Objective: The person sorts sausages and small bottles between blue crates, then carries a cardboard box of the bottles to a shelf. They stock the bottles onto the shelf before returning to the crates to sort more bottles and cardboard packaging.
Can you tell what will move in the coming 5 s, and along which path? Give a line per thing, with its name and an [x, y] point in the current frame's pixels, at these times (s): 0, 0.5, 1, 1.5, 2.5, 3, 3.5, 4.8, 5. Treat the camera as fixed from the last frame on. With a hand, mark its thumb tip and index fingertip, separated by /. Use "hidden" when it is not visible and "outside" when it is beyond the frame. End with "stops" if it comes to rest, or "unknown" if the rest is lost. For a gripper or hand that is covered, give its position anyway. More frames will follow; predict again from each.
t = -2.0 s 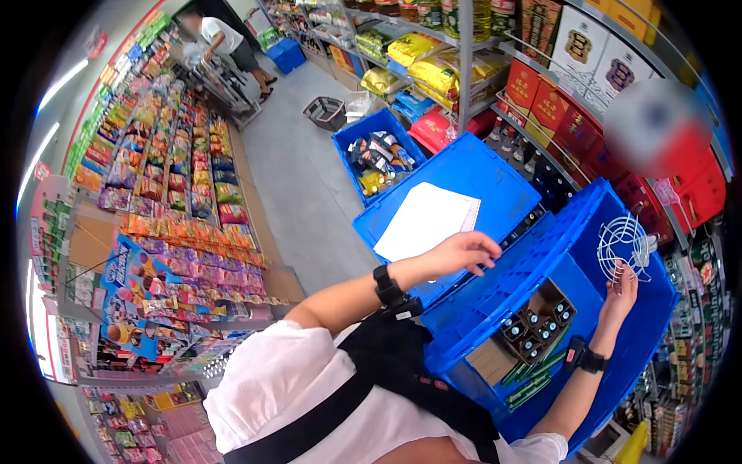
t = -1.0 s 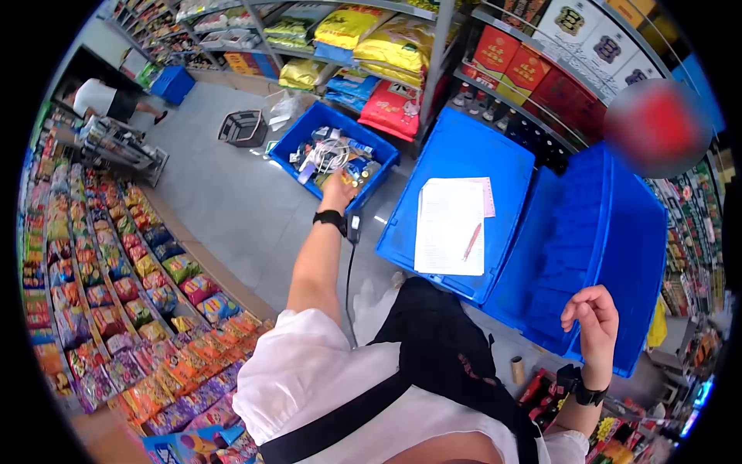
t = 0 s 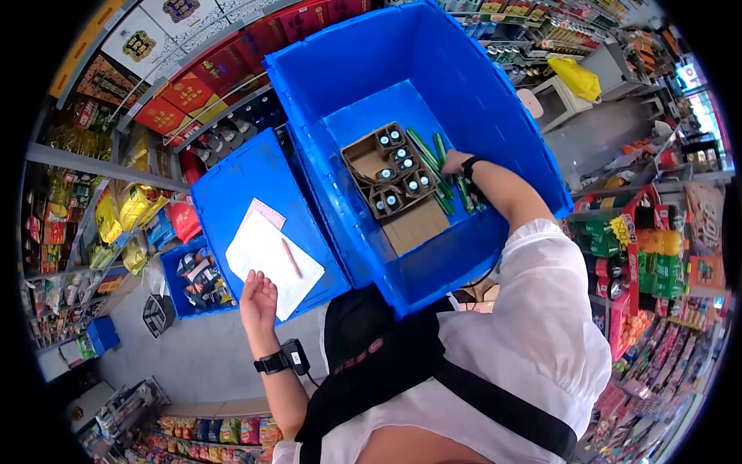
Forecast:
bunch of green sausages: [431, 165] [427, 154] [427, 150] [444, 163] [285, 253] [277, 280] [281, 287] [238, 287] [207, 286]
pair of green sausages: [468, 195] [468, 195] [468, 195] [468, 195] [468, 195] [460, 174] [420, 125] [251, 278] [210, 275]
single green sausage: hidden hidden hidden [416, 145] [416, 145] [416, 145] [416, 145] [215, 302] [180, 301]
left hand: [255, 280]/[253, 270] [266, 271]/[263, 262] [268, 281]/[264, 274] [265, 289]/[261, 282] [317, 269]/[319, 228] [296, 272]/[296, 239] [293, 271]/[292, 246] [169, 331]/[173, 321] [149, 324]/[155, 313]
right hand: [444, 174]/[451, 165] [427, 169]/[434, 134] [435, 168]/[434, 136] [435, 159]/[446, 146] [404, 124]/[414, 137] [460, 186]/[469, 175] [419, 138]/[430, 119] [181, 338]/[187, 323] [152, 320]/[160, 304]

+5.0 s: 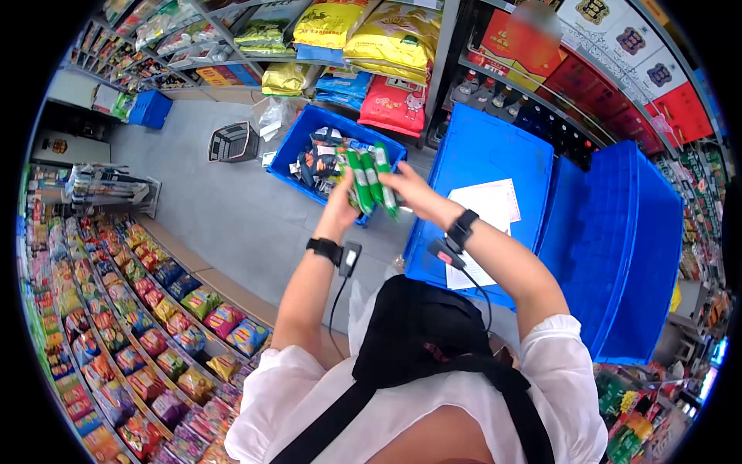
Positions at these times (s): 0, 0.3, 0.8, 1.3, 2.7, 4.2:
pair of green sausages: [384, 179] [358, 178] [358, 178] hidden hidden hidden
small clear bottle with blue cap: hidden hidden hidden [631, 262] [662, 316] [647, 308]
left hand: [350, 170]/[364, 167] [357, 197]/[364, 195] [649, 447]/[645, 460] unknown
right hand: [381, 177]/[391, 168] [403, 214]/[406, 201] [682, 256]/[682, 238] [635, 265]/[632, 261] [672, 301]/[667, 305] [614, 265]/[614, 267]

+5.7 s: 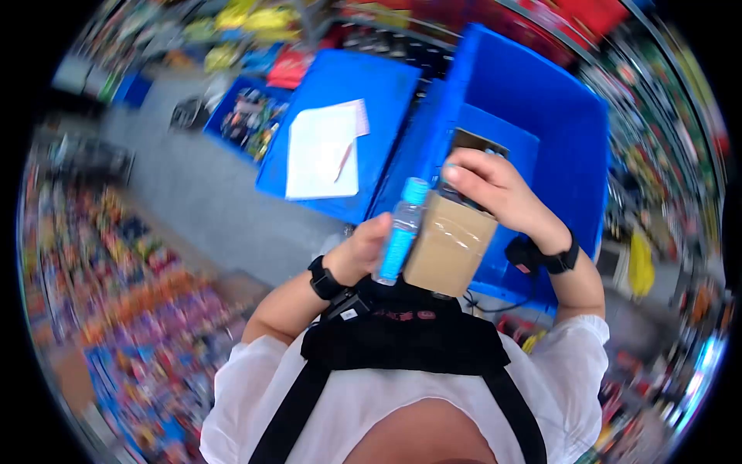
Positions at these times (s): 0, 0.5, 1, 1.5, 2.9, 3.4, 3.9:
small clear bottle with blue cap: [401, 233] [328, 341] [270, 428] [249, 436] outside outside outside
small cardboard box of bottles: [450, 244] [351, 331] [273, 431] [246, 436] outside outside outside
left hand: [380, 211]/[446, 217] [303, 344]/[331, 317] [251, 434]/[261, 413] [236, 440]/[238, 422] outside/[265, 459] outside/[281, 463] outside/[282, 462]
right hand: [447, 173]/[451, 187] [290, 292]/[308, 285] [227, 423]/[237, 413] [211, 433]/[216, 427] outside outside outside

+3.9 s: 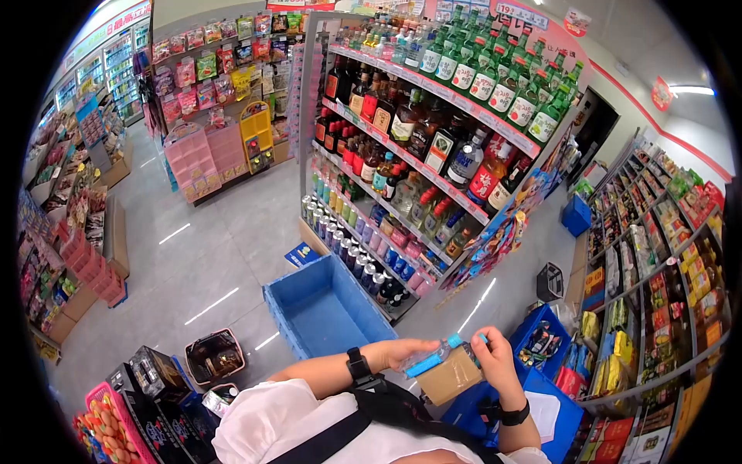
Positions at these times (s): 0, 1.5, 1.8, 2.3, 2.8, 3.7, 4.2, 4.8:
small clear bottle with blue cap: [430, 358] [172, 374] [137, 333] [118, 292] [142, 191] [197, 109] [232, 94] [262, 87]
small cardboard box of bottles: [450, 376] [198, 371] [158, 333] [135, 290] [158, 189] [205, 113] [239, 99] [267, 92]
left hand: [434, 340]/[449, 355] [149, 356]/[203, 336] [120, 316]/[165, 301] [106, 280]/[144, 265] [134, 180]/[168, 174] [195, 100]/[218, 106] [230, 85]/[253, 96] [262, 78]/[281, 94]
right hand: [473, 338]/[474, 342] outside outside/[108, 440] [73, 304]/[77, 310] [148, 142]/[143, 149] [292, 133]/[295, 135] [338, 125]/[348, 127] [344, 128]/[349, 131]

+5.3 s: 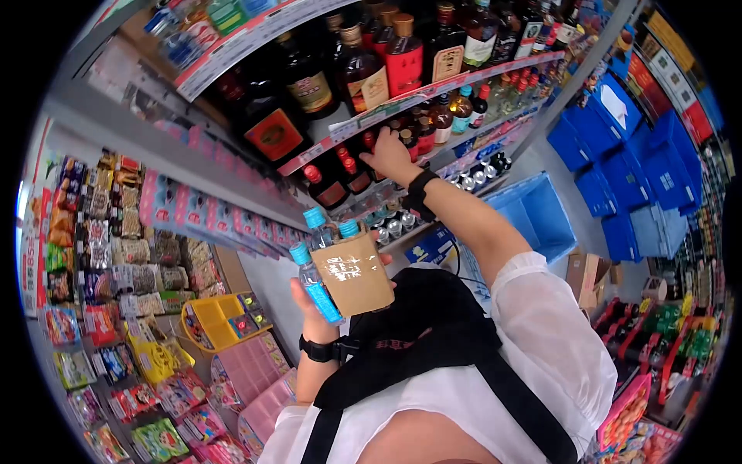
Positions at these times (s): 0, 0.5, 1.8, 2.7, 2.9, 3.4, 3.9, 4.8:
small clear bottle with blue cap: [315, 285] [349, 219] [410, 184] [404, 196] [429, 186] [476, 160] [471, 135] [362, 142]
small cardboard box of bottles: [352, 275] [383, 212] [430, 184] [427, 192] [455, 180] [506, 150] [516, 131] [402, 126]
left hand: [284, 280]/[353, 226] [317, 208]/[378, 175] [381, 170]/[426, 157] [378, 184]/[417, 164] [404, 169]/[441, 152] [454, 134]/[494, 122] [447, 98]/[498, 96] [330, 122]/[386, 91]
right hand: [364, 155]/[385, 132] [450, 164]/[452, 159] [448, 155]/[449, 154] [457, 156]/[456, 155] [465, 158]/[459, 146] [525, 101]/[511, 96] [509, 66]/[504, 77] outside

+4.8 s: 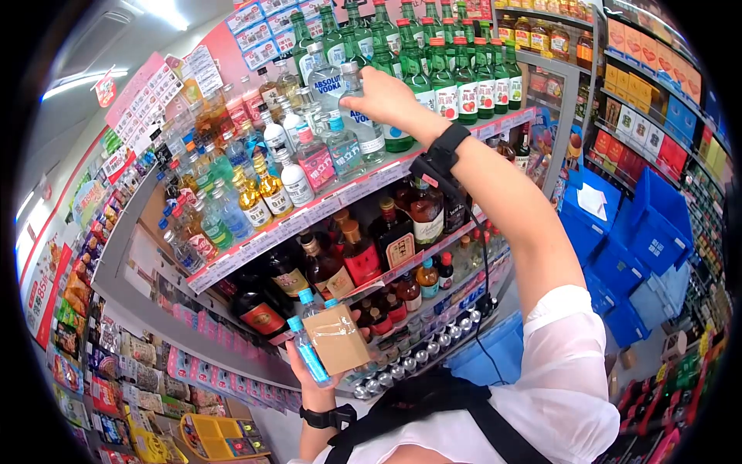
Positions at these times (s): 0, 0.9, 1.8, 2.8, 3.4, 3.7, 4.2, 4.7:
small clear bottle with blue cap: [307, 351] [314, 359] [315, 369] [323, 358] [316, 361] [308, 365] [284, 370] [282, 366]
small cardboard box of bottles: [336, 339] [340, 343] [340, 350] [348, 341] [342, 345] [332, 349] [307, 352] [304, 347]
green soju bottle with blue label: [394, 125] [394, 125] [394, 125] [394, 125] [394, 107] [400, 111] [403, 117] [403, 117]
green soju bottle with blue label: [418, 103] [418, 103] [418, 103] [421, 99] [432, 92] [432, 92] hidden hidden
left hand: [282, 342]/[329, 307] [287, 349]/[339, 314] [288, 359]/[335, 321] [297, 349]/[343, 313] [290, 353]/[338, 314] [278, 354]/[328, 317] [259, 365]/[296, 324] [255, 358]/[293, 320]
right hand: [345, 104]/[368, 82] [473, 120]/[476, 112] [464, 114]/[480, 112] [422, 118]/[418, 107] [410, 130]/[394, 128] [394, 121]/[397, 122] [368, 85]/[363, 81] [367, 89]/[368, 88]

